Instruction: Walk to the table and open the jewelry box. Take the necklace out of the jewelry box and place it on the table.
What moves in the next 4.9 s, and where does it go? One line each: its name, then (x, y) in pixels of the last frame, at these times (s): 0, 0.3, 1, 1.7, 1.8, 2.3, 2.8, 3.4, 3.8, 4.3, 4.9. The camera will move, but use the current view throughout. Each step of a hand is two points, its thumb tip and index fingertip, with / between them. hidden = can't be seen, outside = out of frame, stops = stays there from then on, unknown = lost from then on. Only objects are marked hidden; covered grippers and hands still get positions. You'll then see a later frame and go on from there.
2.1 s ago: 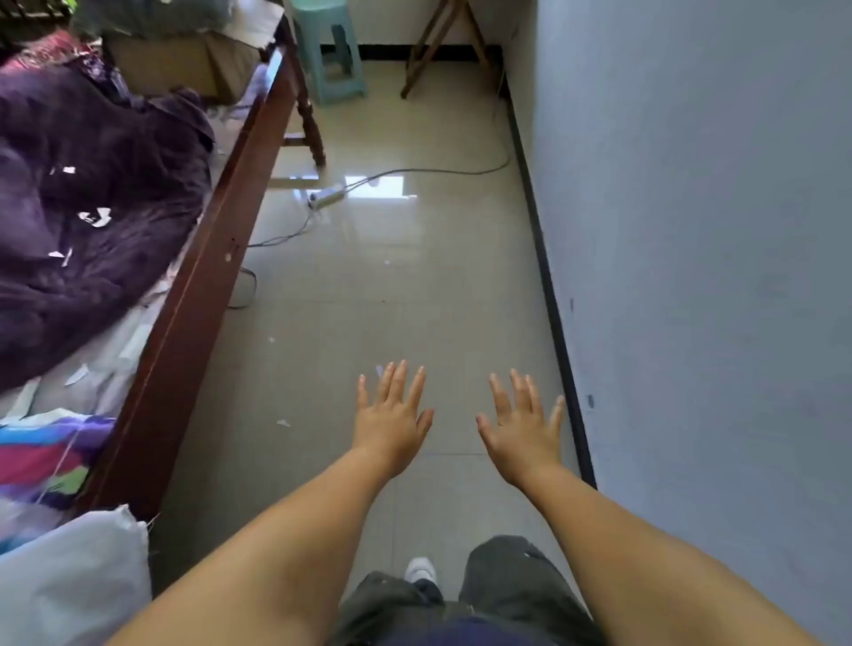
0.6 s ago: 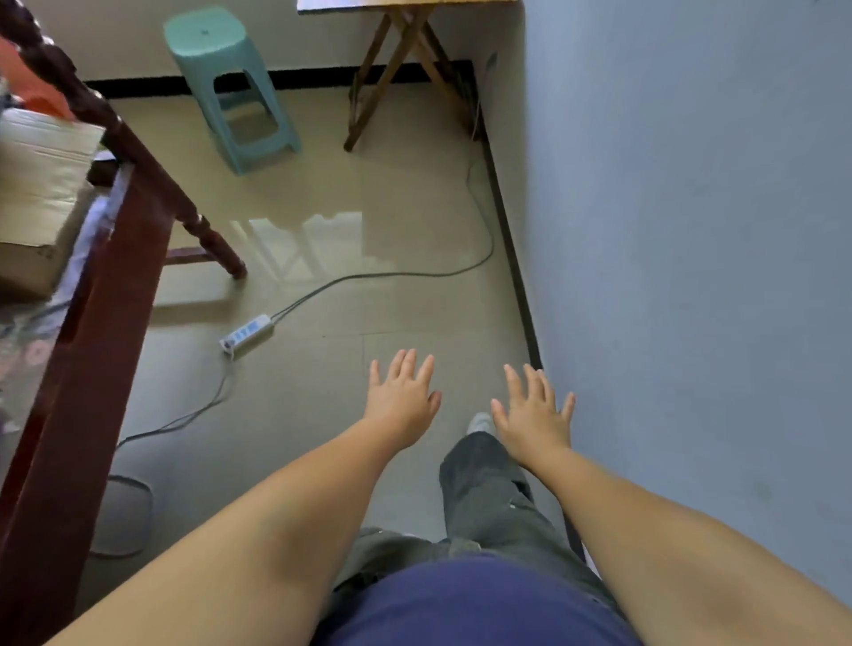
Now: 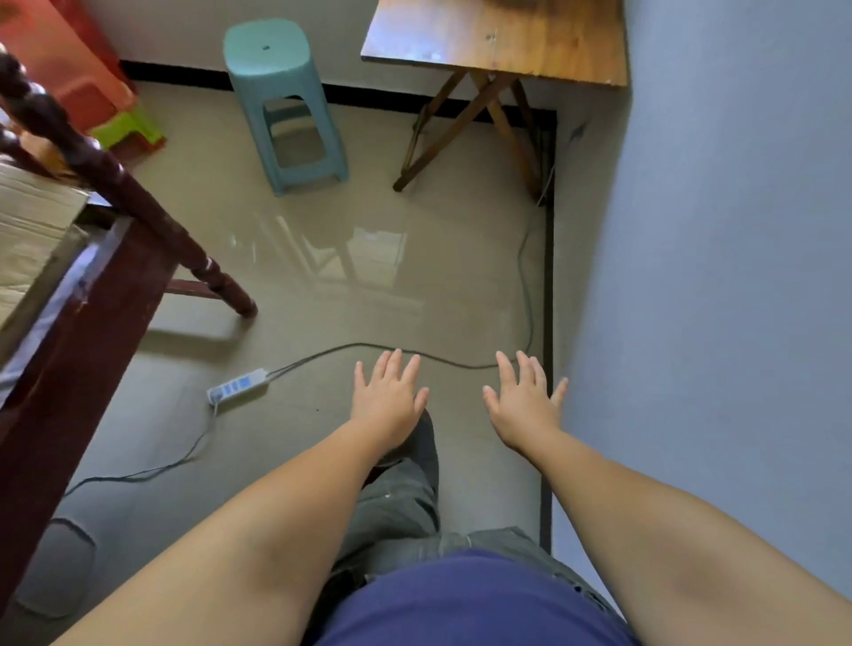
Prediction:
left hand: (422, 382)/(413, 350) (410, 243)/(404, 221) (476, 60)/(467, 50) outside outside outside outside outside outside outside outside
right hand: (491, 383)/(502, 350) (472, 247)/(486, 226) (517, 60)/(523, 49) outside (505, 3)/outside outside outside outside outside (454, 7)/(453, 7) outside

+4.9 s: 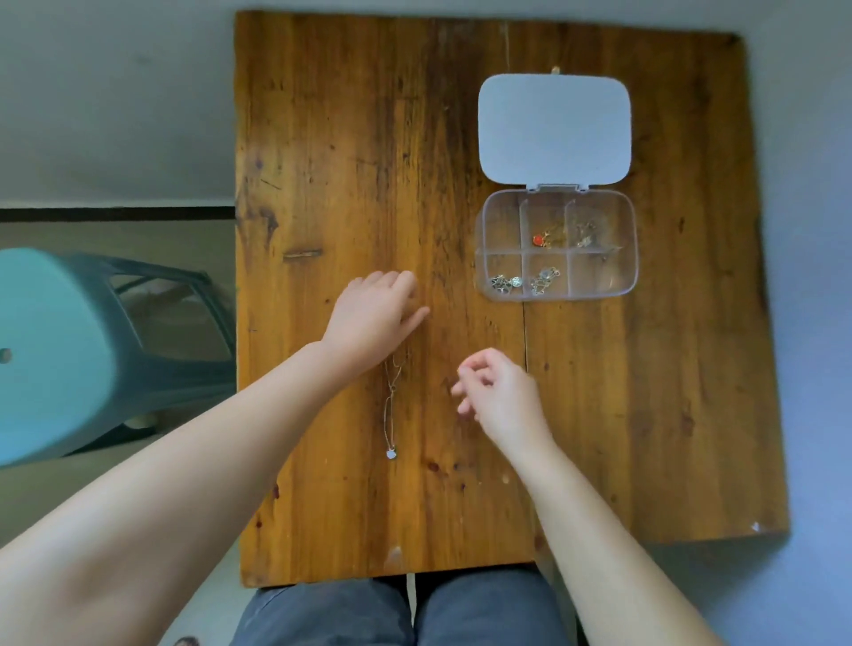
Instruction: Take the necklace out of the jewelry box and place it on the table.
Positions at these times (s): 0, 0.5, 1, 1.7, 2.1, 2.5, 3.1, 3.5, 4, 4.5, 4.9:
silver necklace with pale blue pendant: (391, 393) (404, 355) stops
gold necklace with red pendant: (546, 238) hidden hidden (525, 336) (455, 401) (467, 414) stops
thin necklace with flower charms: (588, 237) (588, 237) (588, 237) (588, 237) (588, 237) (588, 237) (607, 265) (625, 292) (510, 397) (496, 404) (500, 412)
left hand: (426, 304)/(408, 294) (497, 295)/(489, 293) (499, 293)/(491, 293) (475, 275)/(459, 313) (466, 340)/(446, 332) (498, 302)/(498, 274) (506, 296)/(493, 293) (620, 301)/(618, 318) (510, 331)/(481, 343) (507, 341)/(499, 325) (494, 294)/(489, 289)
right hand: (463, 366)/(457, 372) (530, 235)/(539, 229) (543, 239)/(558, 238) (552, 357)/(548, 356) (448, 447)/(451, 447) (594, 269)/(581, 269) (601, 232)/(602, 239) (638, 287)/(623, 289) (522, 456)/(512, 449) (505, 427)/(508, 407) (511, 272)/(520, 260)

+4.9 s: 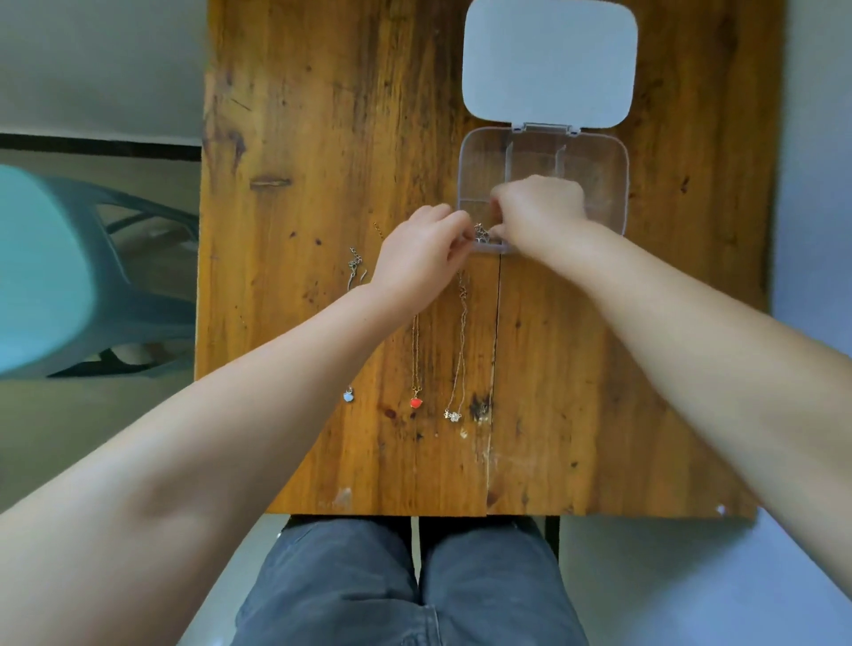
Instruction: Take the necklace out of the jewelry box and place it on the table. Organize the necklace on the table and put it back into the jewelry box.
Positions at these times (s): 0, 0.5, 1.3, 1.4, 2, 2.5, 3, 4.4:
silver necklace with pale blue pendant: (354, 273) (354, 273) (354, 273) (354, 273) (354, 273) (354, 273) (354, 273) (351, 320)
silver necklace with round white pendant: (483, 234) (544, 234) (526, 355) (527, 340) stops
fine silver necklace with small charm: (526, 232) (526, 232) (526, 232) (526, 232) (557, 233) (598, 235) (651, 346) (587, 374)
left hand: (467, 237)/(464, 232) (557, 239)/(546, 241) (545, 308)/(538, 291) (517, 277)/(516, 257) (475, 241)/(472, 233) (535, 257)/(551, 206) (631, 263)/(605, 289) (347, 388)/(328, 376)
right hand: (493, 219)/(504, 209) (570, 212)/(564, 208) (508, 406)/(510, 402) (534, 363)/(531, 354) (521, 251)/(512, 246) (595, 218)/(584, 216) (643, 401)/(638, 404) (363, 363)/(347, 352)

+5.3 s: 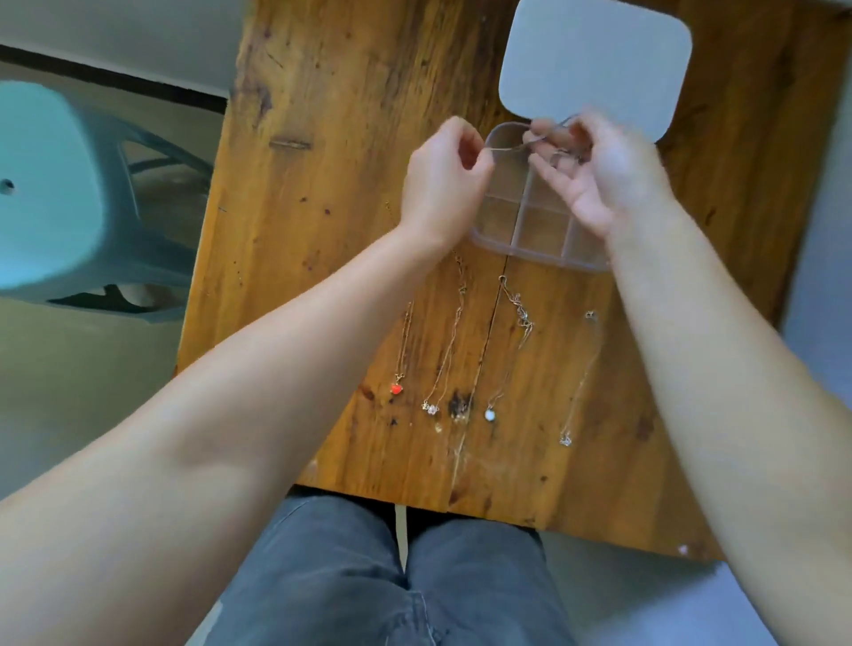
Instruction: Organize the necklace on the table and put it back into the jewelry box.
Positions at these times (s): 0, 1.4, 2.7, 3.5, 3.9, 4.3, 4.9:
silver necklace with pale blue pendant: (532, 143) (493, 163) stops
gold necklace with red pendant: (403, 340) (477, 229) (554, 184) stops
silver necklace with round white pendant: (516, 340) (516, 340) (509, 359) (501, 211) (487, 227) stops
fine silver necklace with small charm: (582, 380) (582, 380) (582, 380) (582, 380) (582, 380) (601, 411) (609, 222)
left hand: (482, 148)/(480, 157) (408, 240)/(408, 250) (529, 297)/(524, 297) (493, 189)/(494, 199) (587, 332)/(606, 313) (597, 314)/(594, 309) (539, 208)/(554, 197)
right hand: (570, 119)/(562, 115) (558, 201)/(552, 226) (514, 330)/(526, 309) (522, 214)/(512, 207) (614, 406)/(602, 394) (602, 370)/(610, 353) (650, 234)/(632, 230)

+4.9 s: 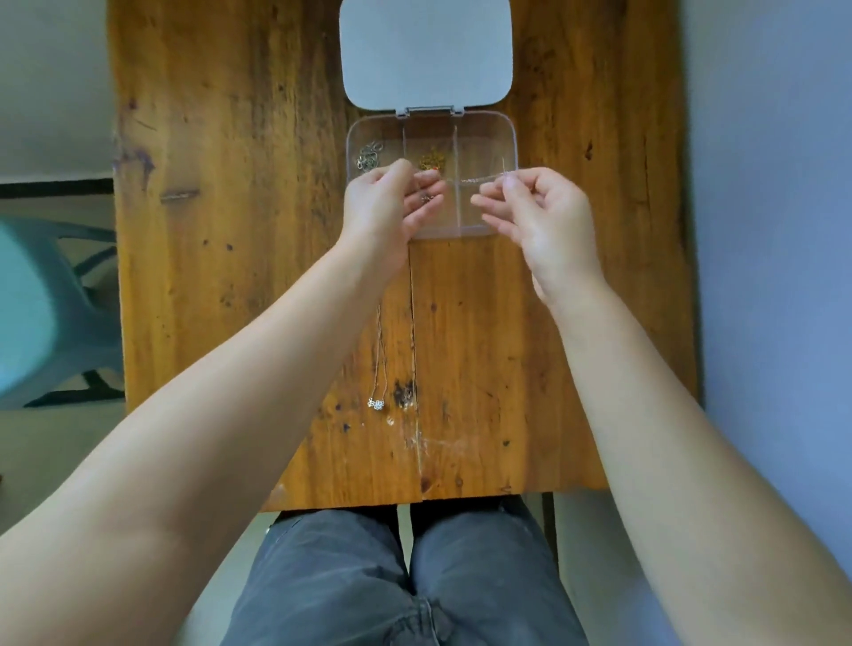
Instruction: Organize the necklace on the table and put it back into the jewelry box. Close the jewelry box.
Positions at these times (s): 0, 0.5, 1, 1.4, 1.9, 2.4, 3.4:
clear jewelry box with white lid: (430, 123) (430, 123) (430, 123) (430, 123) (430, 123) (430, 123) (436, 162)
thin necklace with flower charms: (379, 346) (379, 346) (372, 328) (468, 336) (631, 326) (614, 320) (614, 320)
fine silver necklace with small charm: (469, 181) (439, 210) stops
left hand: (411, 187)/(422, 173) (329, 214)/(356, 208) (358, 249)/(353, 245) (449, 231)/(445, 234) (606, 211)/(618, 217) (606, 181)/(618, 181) (340, 117)/(360, 103)
right hand: (509, 181)/(496, 183) (445, 276)/(427, 278) (374, 396)/(379, 389) (501, 384)/(493, 379) (641, 403)/(639, 394) (663, 369)/(658, 346) (526, 112)/(509, 97)

